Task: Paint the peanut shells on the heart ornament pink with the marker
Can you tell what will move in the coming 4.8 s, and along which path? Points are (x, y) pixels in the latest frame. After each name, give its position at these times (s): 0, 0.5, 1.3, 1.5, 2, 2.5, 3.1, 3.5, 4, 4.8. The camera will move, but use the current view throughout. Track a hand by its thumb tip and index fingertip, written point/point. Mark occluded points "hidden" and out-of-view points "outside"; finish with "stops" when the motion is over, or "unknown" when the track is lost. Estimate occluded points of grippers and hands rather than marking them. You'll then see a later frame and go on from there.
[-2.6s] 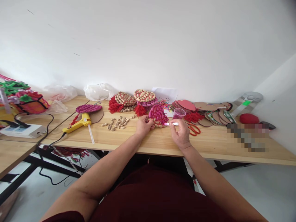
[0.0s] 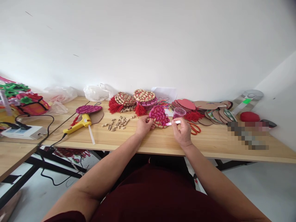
white marker with pink tip: (173, 123) (173, 122) (173, 123) (173, 122) (170, 125) stops
right hand: (173, 121)/(172, 122) (173, 121)/(173, 122) (173, 121)/(172, 121) (173, 121)/(172, 121) (169, 124)/(168, 124) (166, 126)/(166, 125) (167, 125)/(166, 125) (167, 125)/(167, 125) (169, 124)/(168, 124) (169, 124)/(169, 124)

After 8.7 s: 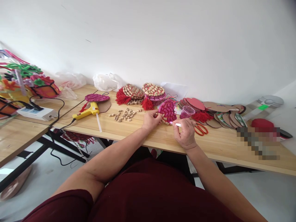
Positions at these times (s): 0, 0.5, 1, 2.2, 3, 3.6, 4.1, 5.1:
white marker with pink tip: (175, 124) (177, 123) (186, 120) (185, 121) (186, 120) (186, 120) (182, 121) (182, 121)
right hand: (174, 124)/(174, 124) (176, 123)/(175, 124) (186, 119)/(184, 119) (185, 119)/(184, 120) (185, 118)/(184, 120) (185, 118)/(184, 119) (181, 120)/(180, 121) (181, 120)/(180, 120)

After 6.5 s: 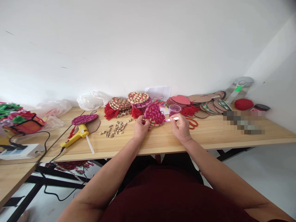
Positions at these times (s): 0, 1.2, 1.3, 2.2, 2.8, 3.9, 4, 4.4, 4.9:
white marker with pink tip: (172, 119) (167, 121) (167, 122) (168, 122) (165, 123) (165, 124) (163, 125) (164, 124) (168, 122)
right hand: (171, 118)/(171, 119) (167, 121)/(166, 121) (166, 121)/(165, 121) (167, 121)/(166, 122) (165, 123)/(163, 123) (164, 123)/(163, 124) (163, 124)/(162, 125) (164, 124)/(162, 124) (167, 121)/(167, 122)

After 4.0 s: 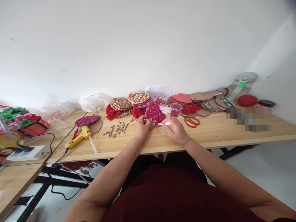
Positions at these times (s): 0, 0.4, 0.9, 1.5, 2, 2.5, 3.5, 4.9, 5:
white marker with pink tip: (164, 124) (165, 123) (169, 122) (169, 122) (168, 122) (170, 121) stops
right hand: (164, 124)/(163, 124) (165, 123)/(163, 123) (168, 120)/(167, 121) (166, 121)/(167, 122) (168, 120)/(167, 121) (170, 119)/(169, 121) stops

